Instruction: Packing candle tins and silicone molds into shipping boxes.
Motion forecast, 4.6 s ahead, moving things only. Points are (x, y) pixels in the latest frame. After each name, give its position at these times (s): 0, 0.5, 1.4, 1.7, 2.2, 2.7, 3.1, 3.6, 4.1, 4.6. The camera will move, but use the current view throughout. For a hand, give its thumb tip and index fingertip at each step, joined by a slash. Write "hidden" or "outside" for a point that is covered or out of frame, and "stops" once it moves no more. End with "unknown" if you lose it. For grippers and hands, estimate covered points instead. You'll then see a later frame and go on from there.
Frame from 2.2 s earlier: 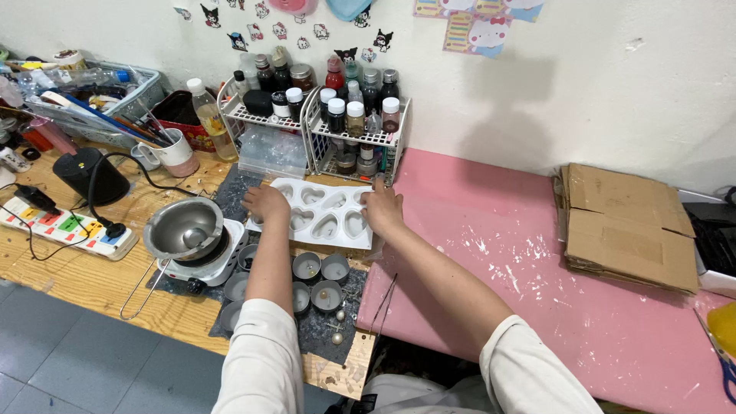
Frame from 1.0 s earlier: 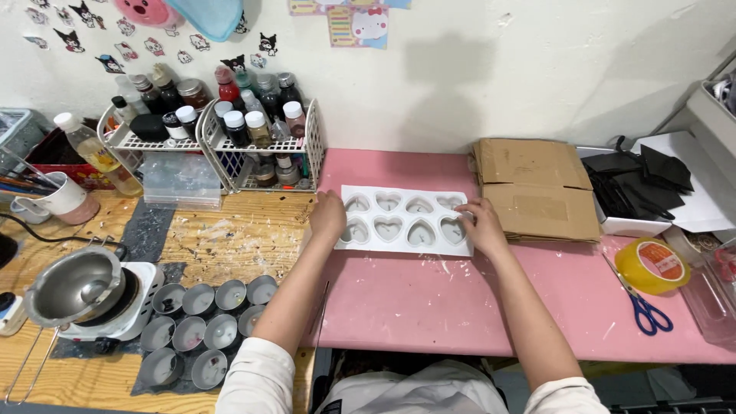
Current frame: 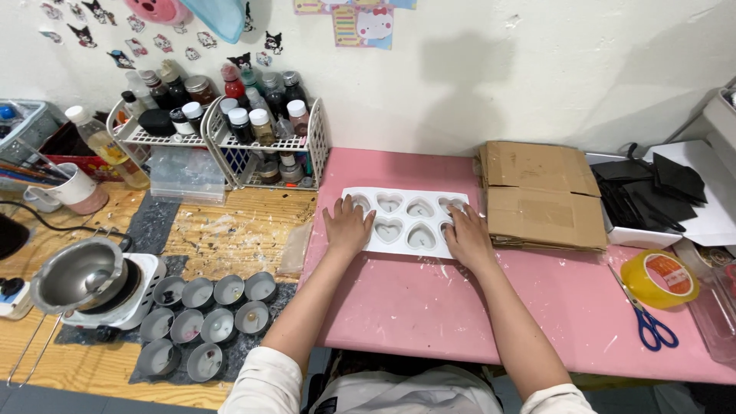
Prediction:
gray candle tin: (260, 286) (260, 286) (260, 286) (261, 279) (314, 250) (344, 262) stops
gray candle tin: (252, 317) (252, 317) (252, 317) (246, 316) (251, 317) (254, 310) (353, 283) (382, 267) (375, 266) (375, 266)
gray candle tin: (229, 290) (229, 290) (229, 290) (229, 290) (229, 290) (229, 290) (229, 290) (229, 290) (229, 290) (240, 269)
left hand: (373, 213)/(357, 210) (356, 280)/(348, 256) (264, 337)/(249, 316) (264, 338)/(242, 318) (266, 327)/(243, 299) (268, 319)/(247, 291) (362, 301)/(346, 260) (345, 307)/(334, 278) (223, 355)/(196, 350) (252, 330)/(226, 310)
right hand: (448, 226)/(451, 206) (393, 250)/(398, 216) (280, 295)/(251, 261) (266, 293)/(247, 267) (310, 269)/(308, 229) (345, 284)/(337, 247) (362, 273)/(357, 261) (390, 260)/(395, 251) (252, 299)/(232, 267) (242, 281)/(244, 257)

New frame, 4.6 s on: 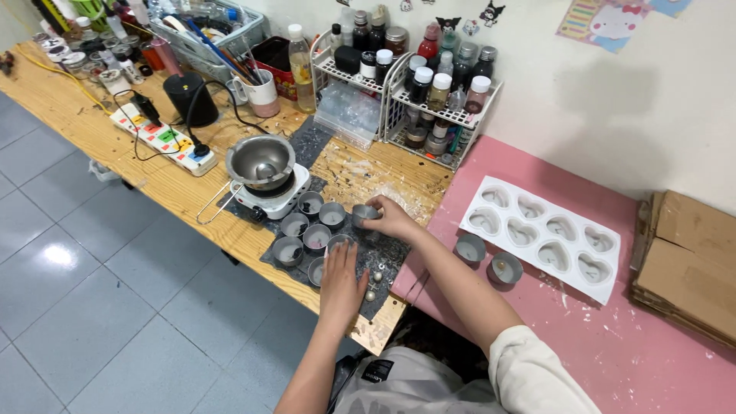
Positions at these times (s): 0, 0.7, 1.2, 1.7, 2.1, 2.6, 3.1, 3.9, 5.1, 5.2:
gray candle tin: (365, 215) (542, 293) (533, 283) stops
gray candle tin: (340, 245) (340, 245) (340, 245) (340, 245) (347, 246) (425, 263) (458, 277) (463, 283) stops
gray candle tin: (317, 271) (317, 271) (317, 271) (317, 271) (317, 271) (317, 271) (317, 271) (321, 271) (492, 297) (495, 297)
left hand: (366, 271)/(352, 244) (496, 336)/(500, 306) (502, 329)/(501, 286) (369, 294)/(357, 279) (371, 291)/(345, 267) (379, 291)/(363, 269) (425, 290)/(424, 271) (355, 319)/(338, 297) (457, 311)/(453, 268) (461, 309)/(456, 266)
right hand: (362, 226)/(369, 206) (523, 304)/(551, 283) (514, 295)/(554, 272) (357, 273)/(356, 231) (345, 260)/(344, 237) (421, 286)/(424, 248) (445, 295)/(454, 255) (316, 292)/(327, 252) (480, 308)/(504, 283) (482, 310)/(507, 284)

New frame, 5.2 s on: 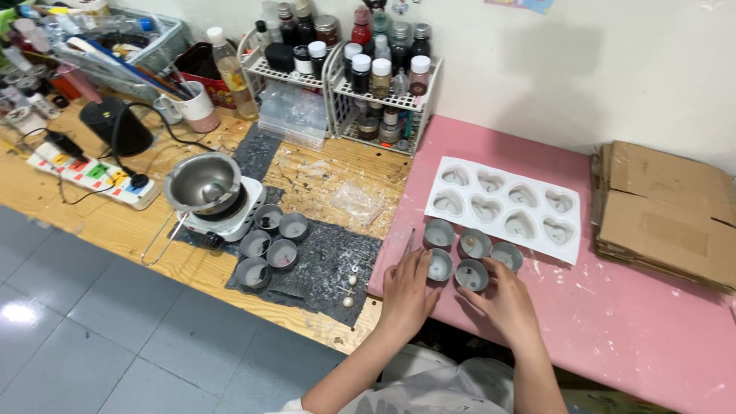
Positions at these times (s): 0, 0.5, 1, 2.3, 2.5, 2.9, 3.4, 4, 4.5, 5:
gray candle tin: (293, 227) (293, 227) (305, 205) (543, 277) (540, 272) stops
gray candle tin: (282, 254) (282, 254) (282, 254) (282, 254) (282, 254) (282, 254) (296, 230) (511, 295) (504, 289) (504, 289)
left hand: (440, 293)/(428, 251) (346, 259)/(319, 240) (351, 258)/(318, 239) (529, 330)/(517, 282) (495, 337)/(506, 314) (325, 288)/(299, 272) (310, 281)/(281, 267) (430, 295)/(431, 273) (462, 296)/(464, 274) (427, 286)/(429, 263)
right hand: (460, 290)/(481, 260) (320, 242)/(314, 203) (304, 224)/(311, 194) (529, 295)/(564, 269) (523, 288)/(566, 253) (305, 266)/(308, 223) (293, 239)/(300, 221) (497, 316)/(515, 278) (515, 310)/(538, 295) (533, 296)/(540, 286)

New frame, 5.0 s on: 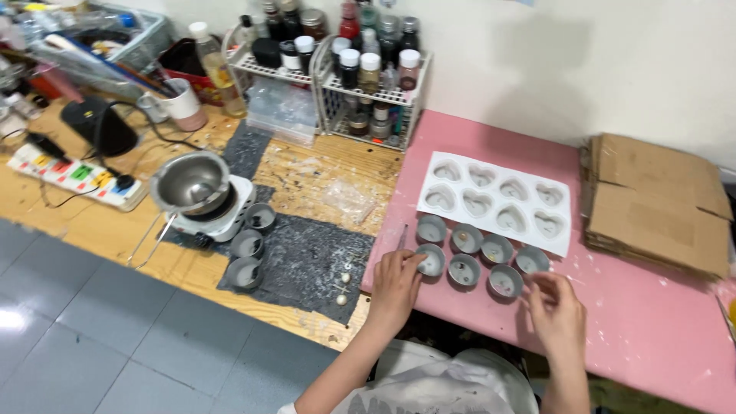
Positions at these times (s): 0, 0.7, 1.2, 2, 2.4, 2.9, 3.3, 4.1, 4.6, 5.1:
gray candle tin: (244, 274) (244, 274) (241, 269) (538, 291) (531, 285) (526, 291) stops
gray candle tin: (260, 216) (260, 216) (260, 216) (260, 216) (260, 216) (260, 216) (266, 211) (278, 225) (285, 227) (571, 290)
gray candle tin: (247, 245) (247, 245) (247, 245) (247, 245) (247, 245) (247, 245) (247, 245) (242, 243) (258, 256) (495, 298)
left hand: (421, 278)/(422, 255) (318, 285)/(301, 267) (320, 292)/(289, 269) (452, 298)/(457, 277) (436, 295)/(442, 273) (305, 256)/(283, 236) (302, 254)/(277, 236) (263, 242)/(229, 244) (278, 255)/(246, 247) (489, 320)/(481, 272)
right hand: (526, 285)/(532, 274) (317, 282)/(315, 254) (233, 284)/(249, 252) (526, 301)/(553, 272) (489, 296)/(548, 265) (284, 229)/(274, 194) (270, 226)/(267, 197) (274, 231)/(288, 211) (283, 244)/(295, 211) (542, 307)/(581, 279)

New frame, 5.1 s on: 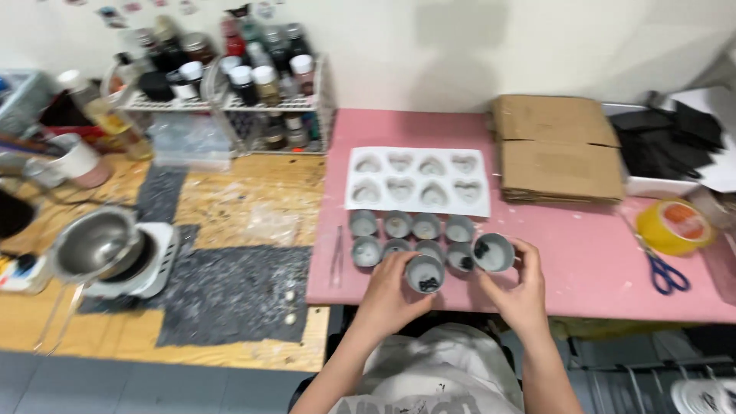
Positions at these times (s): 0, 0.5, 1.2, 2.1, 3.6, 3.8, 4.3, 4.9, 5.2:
white silicone heart mold: (416, 179) (416, 179) (416, 179) (430, 183) (447, 178) stops
gray candle tin: (493, 252) (511, 273) (501, 273) (512, 276) stops
gray candle tin: (424, 274) (511, 238) (507, 241) (518, 242) stops
brown cardboard box: (558, 147) (558, 147) (558, 147) (558, 147) (558, 147) (549, 162) (564, 152) (587, 217) (580, 240)
left hand: (429, 296)/(415, 253) (498, 258)/(496, 227) (477, 237)/(486, 217) (380, 190)/(369, 176) (452, 208)/(443, 188) (473, 222)/(470, 197) (535, 258)/(541, 233) (532, 183)/(507, 142) (548, 193)/(553, 161)
right hand: (477, 274)/(505, 240) (496, 293)/(519, 264) (502, 251)/(506, 232) (485, 206)/(483, 194) (509, 195)/(510, 173) (545, 209)/(557, 177) (585, 184)/(589, 161) (704, 258)/(721, 251) (671, 291)/(704, 278)

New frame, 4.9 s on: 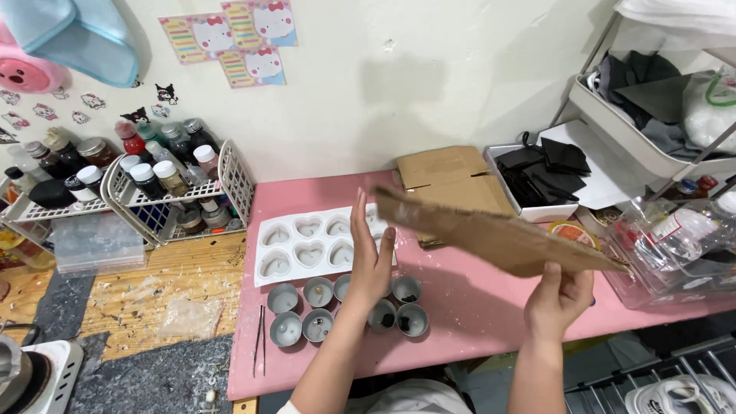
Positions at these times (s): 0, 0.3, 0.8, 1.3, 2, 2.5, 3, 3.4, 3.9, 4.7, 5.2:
brown cardboard box: (495, 233) (496, 255) (505, 272) (500, 276) (493, 274) (497, 275) (498, 275) (499, 275) (484, 270) stops
left hand: (394, 231)/(367, 198) (410, 238)/(414, 205) (446, 251)/(439, 226) (476, 265)/(460, 229) (490, 253)/(450, 184) (484, 258)/(480, 236) (485, 259)/(473, 232) (495, 267)/(502, 254) (482, 268)/(482, 247) (484, 270)/(476, 248) (479, 268)/(467, 242)
right hand: (556, 261)/(566, 251) (546, 296)/(567, 277) (523, 298)/(573, 267) (541, 279)/(544, 270) (509, 267)/(524, 251) (525, 258)/(530, 249) (518, 257)/(529, 251) (520, 255)/(528, 246) (510, 264)/(507, 252) (507, 255)/(500, 248) (495, 254)/(486, 249)

